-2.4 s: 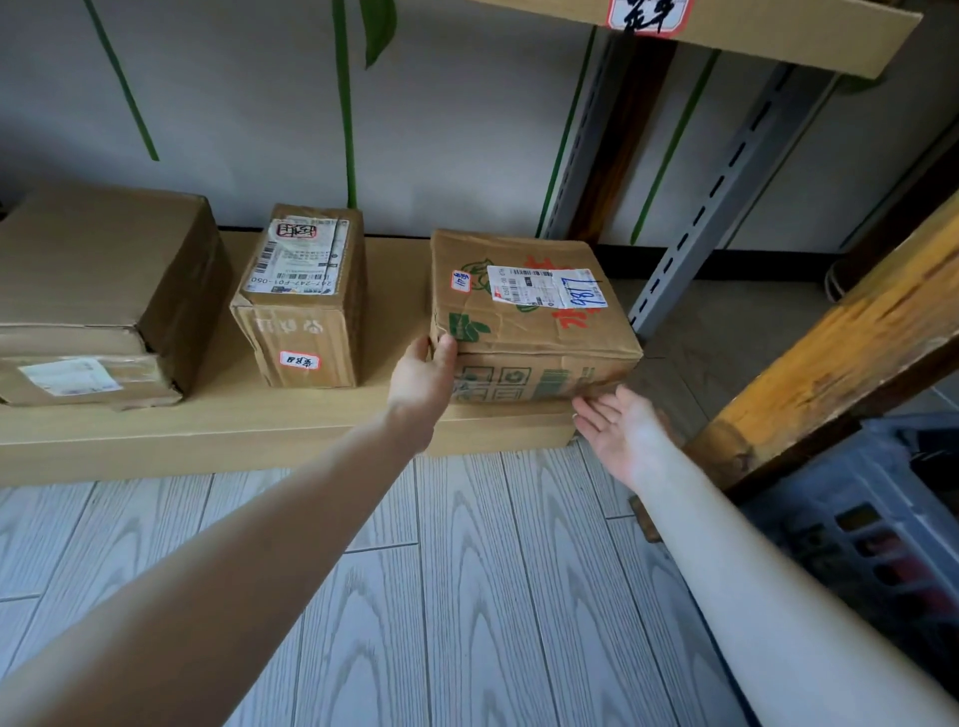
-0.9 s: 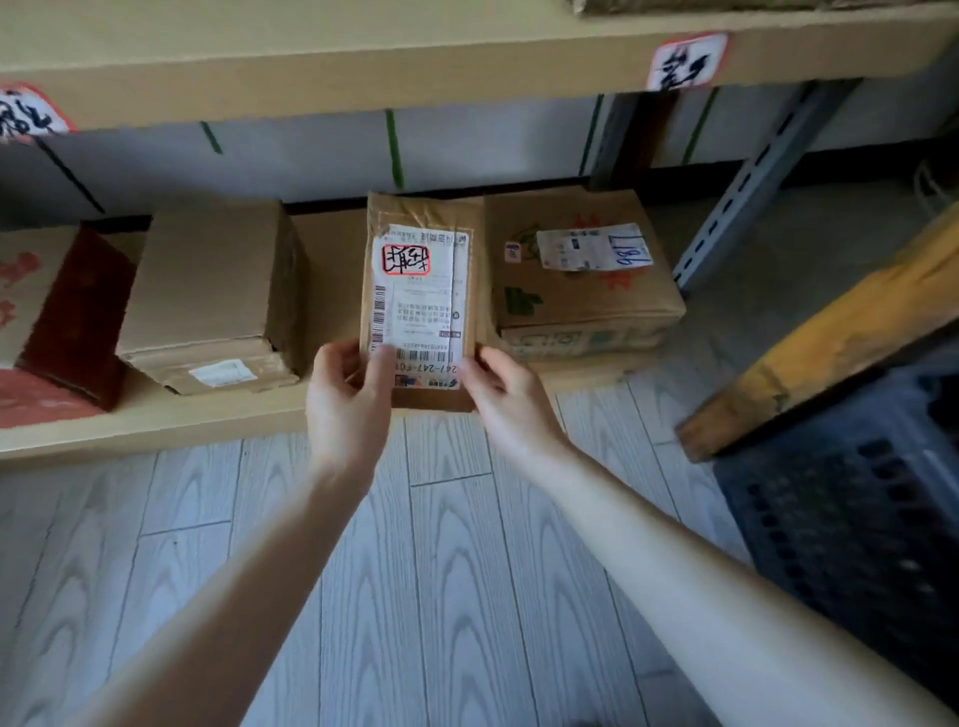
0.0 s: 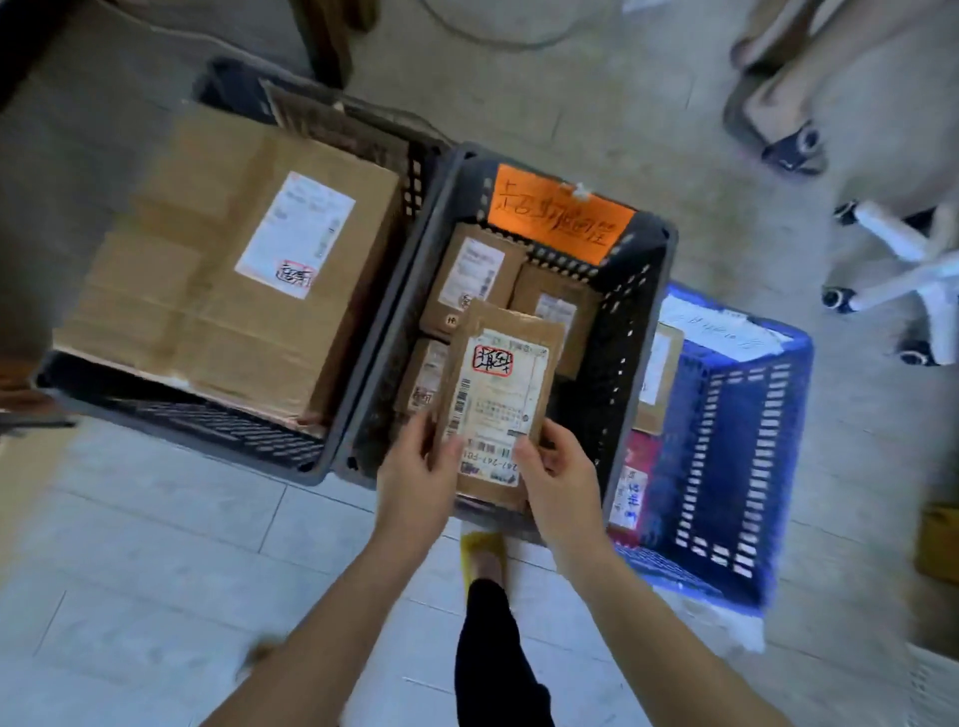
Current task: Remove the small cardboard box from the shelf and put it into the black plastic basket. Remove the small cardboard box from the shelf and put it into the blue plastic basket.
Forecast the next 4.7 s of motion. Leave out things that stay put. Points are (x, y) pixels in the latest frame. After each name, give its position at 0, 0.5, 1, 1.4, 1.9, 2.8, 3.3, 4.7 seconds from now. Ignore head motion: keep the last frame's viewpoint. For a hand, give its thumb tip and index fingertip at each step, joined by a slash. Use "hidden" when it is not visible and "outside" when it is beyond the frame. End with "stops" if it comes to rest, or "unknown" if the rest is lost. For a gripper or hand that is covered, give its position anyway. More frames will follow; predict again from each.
left hand: (454, 430)/(441, 404) (489, 422)/(491, 415) (423, 413)/(414, 410) outside outside outside outside outside
right hand: (513, 439)/(517, 421) (522, 424)/(528, 421) (486, 377)/(489, 380) outside outside outside outside outside

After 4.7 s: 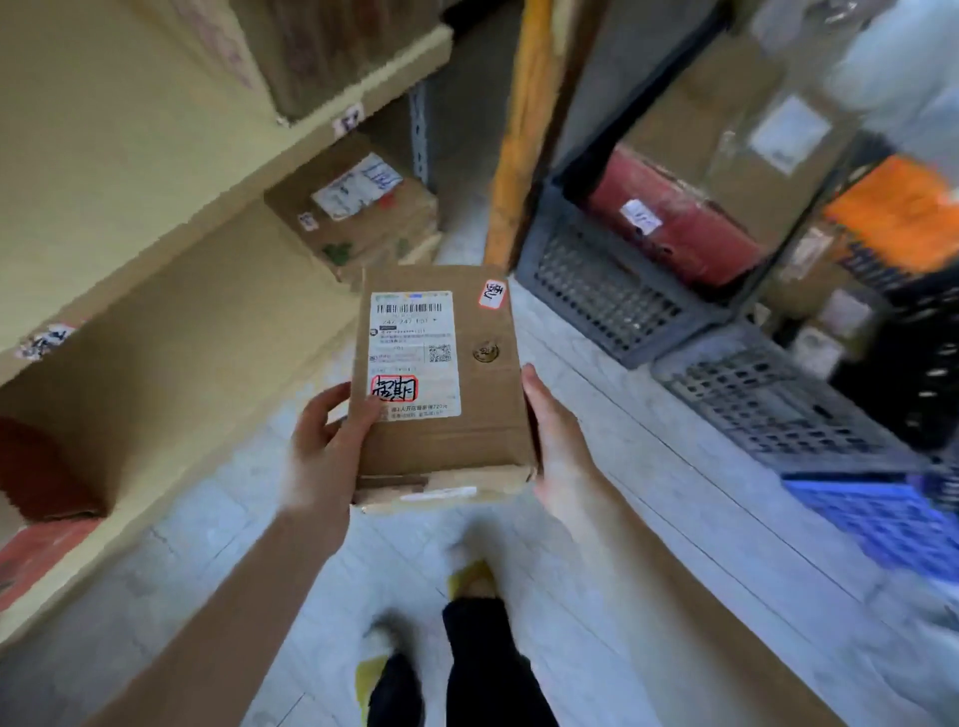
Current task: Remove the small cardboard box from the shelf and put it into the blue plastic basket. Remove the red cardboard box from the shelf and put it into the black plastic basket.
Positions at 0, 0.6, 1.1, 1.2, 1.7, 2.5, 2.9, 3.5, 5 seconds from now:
plain brown cardboard box with round mark: (439, 382) outside outside outside outside outside stops
red and brown cardboard box: (42, 510) (42, 510) (42, 510) (42, 510) (42, 510) (42, 510) (42, 510) (42, 510) (63, 471)
left hand: (374, 398)/(367, 384) outside outside outside outside outside (925, 188)/outside outside outside/(2, 536)
right hand: (517, 367)/(477, 384) outside outside outside outside outside outside (205, 356)/(225, 365) (18, 457)/(46, 456)

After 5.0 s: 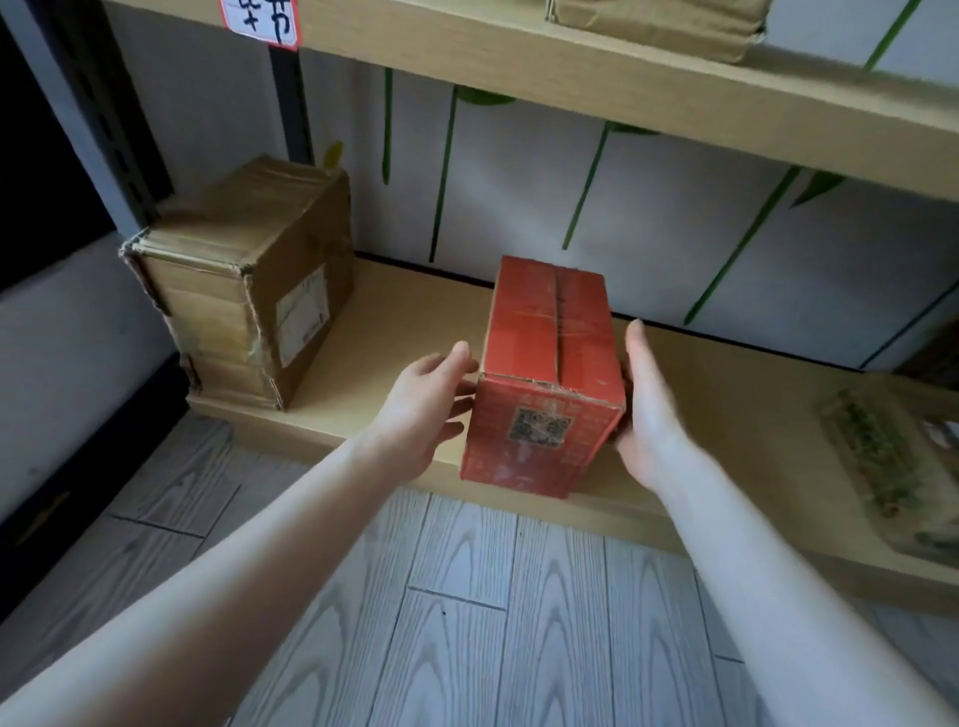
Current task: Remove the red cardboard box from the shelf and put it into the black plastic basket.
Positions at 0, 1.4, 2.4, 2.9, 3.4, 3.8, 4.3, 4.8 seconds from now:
red and brown cardboard box: (545, 375) (662, 422) hidden hidden hidden hidden hidden hidden
left hand: (472, 344)/(476, 362) (589, 384)/(607, 364) unknown
right hand: (614, 321)/(567, 351) (755, 471)/(723, 460) unknown

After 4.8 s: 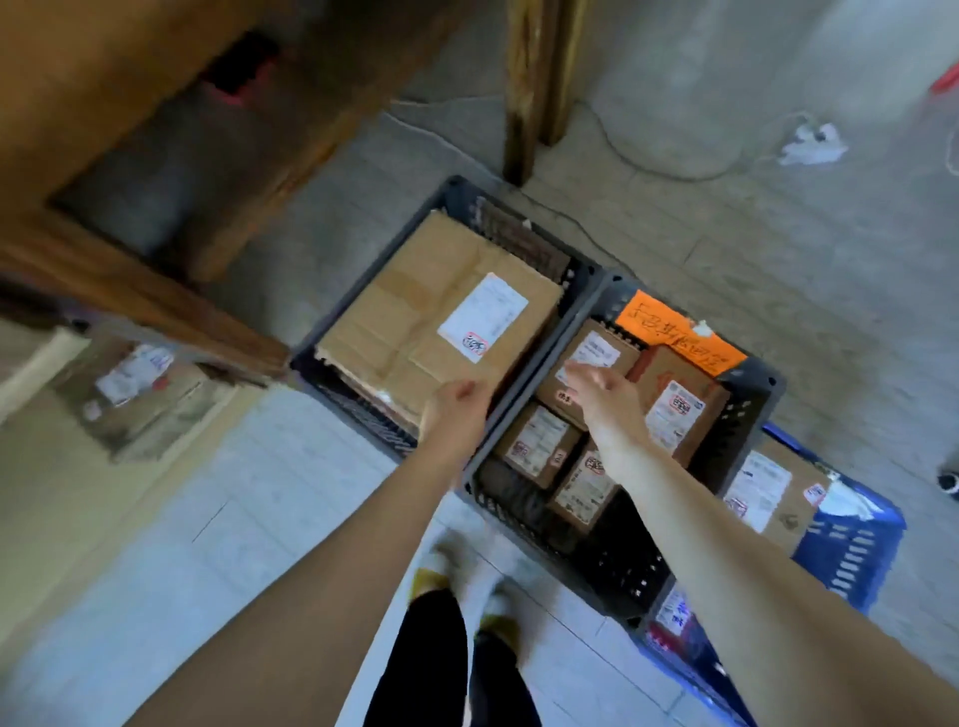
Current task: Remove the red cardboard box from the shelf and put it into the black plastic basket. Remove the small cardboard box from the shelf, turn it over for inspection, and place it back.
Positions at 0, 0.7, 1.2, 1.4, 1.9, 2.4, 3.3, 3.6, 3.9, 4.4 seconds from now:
left hand: (488, 380)/(491, 407) outside outside outside outside outside outside outside outside outside
right hand: (565, 356)/(568, 361) outside outside outside outside outside outside outside outside outside

